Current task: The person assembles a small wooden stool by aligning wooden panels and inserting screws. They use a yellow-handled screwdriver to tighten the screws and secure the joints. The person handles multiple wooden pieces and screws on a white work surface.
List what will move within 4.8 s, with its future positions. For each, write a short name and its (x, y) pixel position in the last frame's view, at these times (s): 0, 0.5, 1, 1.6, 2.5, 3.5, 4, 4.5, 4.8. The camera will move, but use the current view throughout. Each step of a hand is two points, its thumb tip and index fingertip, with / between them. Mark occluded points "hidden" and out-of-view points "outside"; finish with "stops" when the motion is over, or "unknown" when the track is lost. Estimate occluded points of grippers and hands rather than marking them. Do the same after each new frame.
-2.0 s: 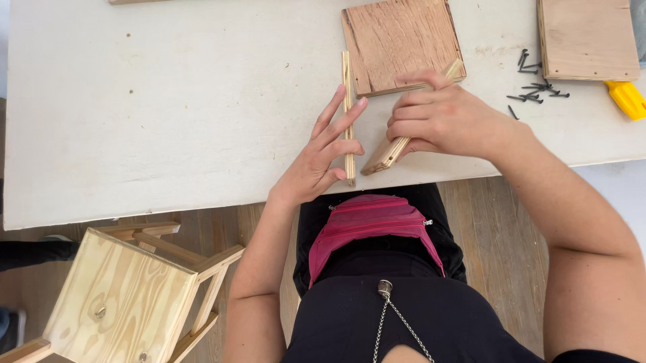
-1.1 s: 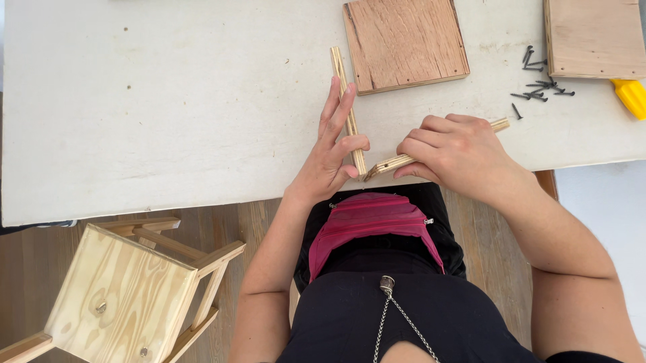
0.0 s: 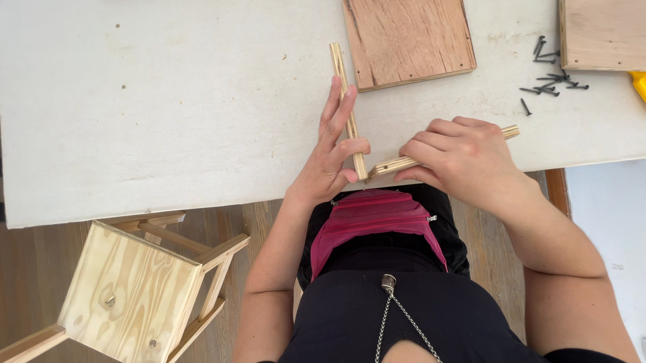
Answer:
square plywood panel: (349, 113) (340, 113) (339, 115) (337, 118) (348, 151) (349, 174) (352, 177) stops
square plywood panel: (444, 151) (441, 153) (448, 144) (447, 130) (455, 96) (415, 97) (390, 95) (384, 90) (381, 88)
left hand: (355, 189)/(373, 148) (332, 174)/(357, 154) (358, 182)/(366, 156) (357, 176)/(361, 159) (415, 160)/(399, 150) (405, 182)/(406, 165) (412, 176)/(403, 164) (411, 167)/(401, 168) (382, 172)/(398, 166)
right hand: (398, 170)/(412, 154) (390, 169)/(415, 155) (399, 168)/(419, 149) (397, 152)/(418, 144) (422, 138)/(419, 132) (430, 154)/(410, 156) (433, 146)/(415, 145) (421, 178)/(393, 139) (409, 173)/(387, 137)

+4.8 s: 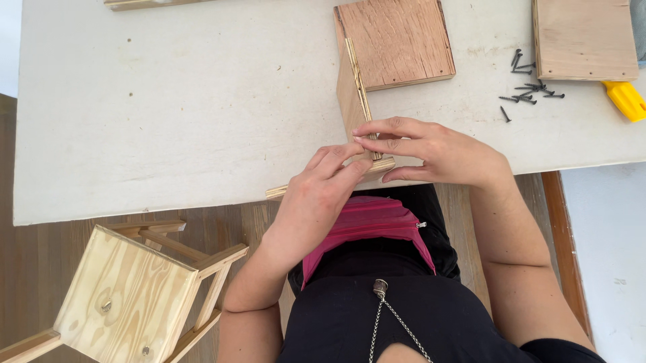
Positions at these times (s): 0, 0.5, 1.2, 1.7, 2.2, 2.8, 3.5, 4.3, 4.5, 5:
square plywood panel: (329, 180) (329, 181) (416, 159) (401, 161) (394, 164) (396, 160) (396, 155) (404, 158) (406, 158) (412, 158)
square plywood panel: (355, 99) (355, 102) (337, 104) (323, 116) (323, 114) (325, 111) (327, 112) (329, 106) (333, 106) (339, 105)
left hand: (357, 175)/(370, 170) (344, 176)/(377, 159) (374, 117)/(375, 126) (373, 118)/(380, 100) (377, 115)/(380, 97) (381, 111)/(377, 97) (369, 108)/(370, 112) (356, 102)/(406, 88) (356, 102)/(409, 87) (373, 100)/(411, 89)
right hand: (384, 177)/(361, 143) (363, 179)/(377, 117) (454, 117)/(444, 109) (427, 89)/(405, 97) (410, 93)/(392, 99) (428, 120)/(408, 101) (395, 127)/(407, 93) (518, 51)/(524, 44) (517, 57)/(524, 54) (521, 53)/(519, 55)

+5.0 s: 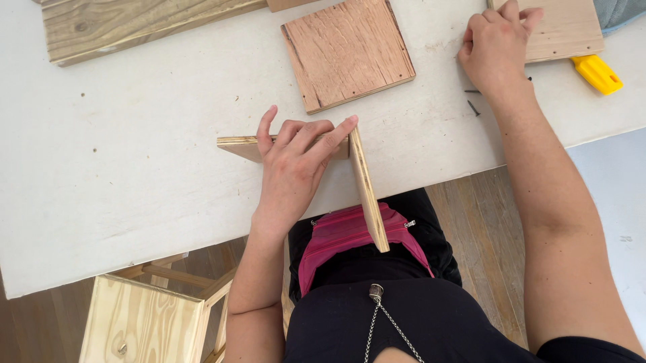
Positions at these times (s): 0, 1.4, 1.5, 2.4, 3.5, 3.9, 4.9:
square plywood panel: (367, 188) (361, 192) (360, 192) (354, 190) (349, 190) (351, 190) (355, 187)
square plywood panel: (284, 146) (278, 148) (277, 148) (270, 153) (261, 153) stops
left hand: (319, 133)/(353, 118) (334, 139)/(350, 119) (335, 139)/(351, 118) (329, 141)/(328, 125) (314, 148)/(334, 129) (316, 149)/(338, 128) (314, 144)/(340, 125)
right hand: (477, 40)/(475, 43) (356, 125)/(371, 118) (355, 123)/(363, 115) (347, 124)/(350, 120) (346, 116)/(349, 137) (346, 116)/(351, 135) (349, 114)/(354, 133)

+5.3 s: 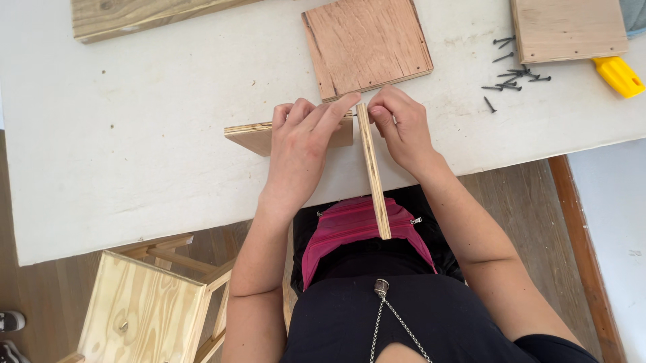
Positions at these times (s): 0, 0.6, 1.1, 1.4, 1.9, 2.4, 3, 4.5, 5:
square plywood panel: (373, 171) (380, 174) (377, 175) (376, 175) (378, 170) (379, 169) (361, 170) (367, 177) (362, 180)
left hand: (340, 121)/(362, 94) (340, 117)/(361, 101) (343, 122)/(365, 113) (347, 123)/(355, 122) (344, 118)/(357, 113) (344, 120)/(359, 113) (342, 126)/(350, 112) (363, 150)/(352, 94) (349, 131)/(347, 112)
right hand: (372, 102)/(370, 120) (376, 107)/(367, 119) (374, 108)/(365, 111) (369, 98)/(378, 126) (369, 102)/(371, 113) (418, 138)/(379, 90) (369, 189)/(370, 118) (379, 116)/(342, 111) (380, 112)/(349, 124)

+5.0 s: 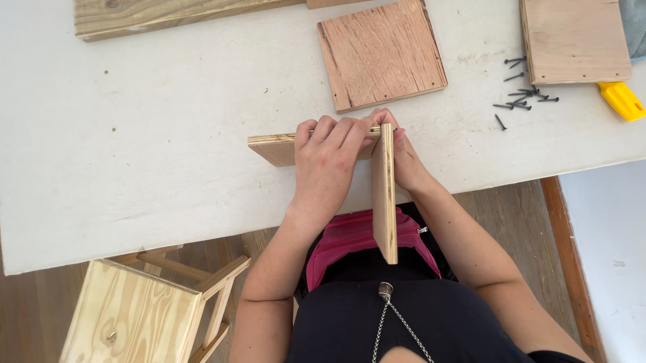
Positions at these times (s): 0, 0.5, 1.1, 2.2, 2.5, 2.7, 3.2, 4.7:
left hand: (374, 144)/(373, 126) (402, 168)/(400, 119) (399, 163)/(397, 138) (398, 159)/(394, 138) (399, 160)/(394, 140) (398, 159)/(394, 139) (400, 156)/(395, 137) (366, 150)/(391, 129)
right hand: (408, 127)/(369, 136) (401, 129)/(398, 139) (397, 129)/(390, 137) (399, 124)/(392, 140) (397, 125)/(398, 146) (396, 127)/(393, 129) (395, 130)/(395, 134) (397, 134)/(389, 134)

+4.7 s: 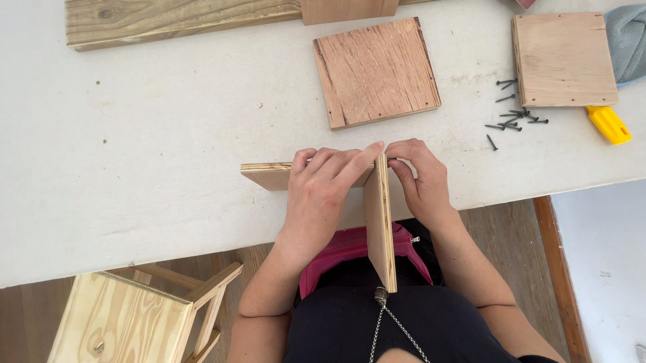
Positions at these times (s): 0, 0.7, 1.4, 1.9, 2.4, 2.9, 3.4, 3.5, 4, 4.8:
left hand: (359, 174)/(383, 155) (359, 176)/(382, 160) (356, 171)/(382, 159) (357, 168)/(379, 160) (360, 167)/(376, 163) (357, 169)/(377, 163) (358, 170)/(376, 165) (357, 171)/(375, 166) (360, 170)/(377, 167) (359, 172)/(389, 159)
right hand: (390, 158)/(382, 156) (393, 146)/(384, 163) (390, 153)/(387, 152) (382, 151)/(382, 151) (388, 158)/(385, 160) (388, 151)/(386, 171) (388, 144)/(390, 176) (390, 152)/(385, 162) (389, 157)/(385, 158) (394, 146)/(384, 156)

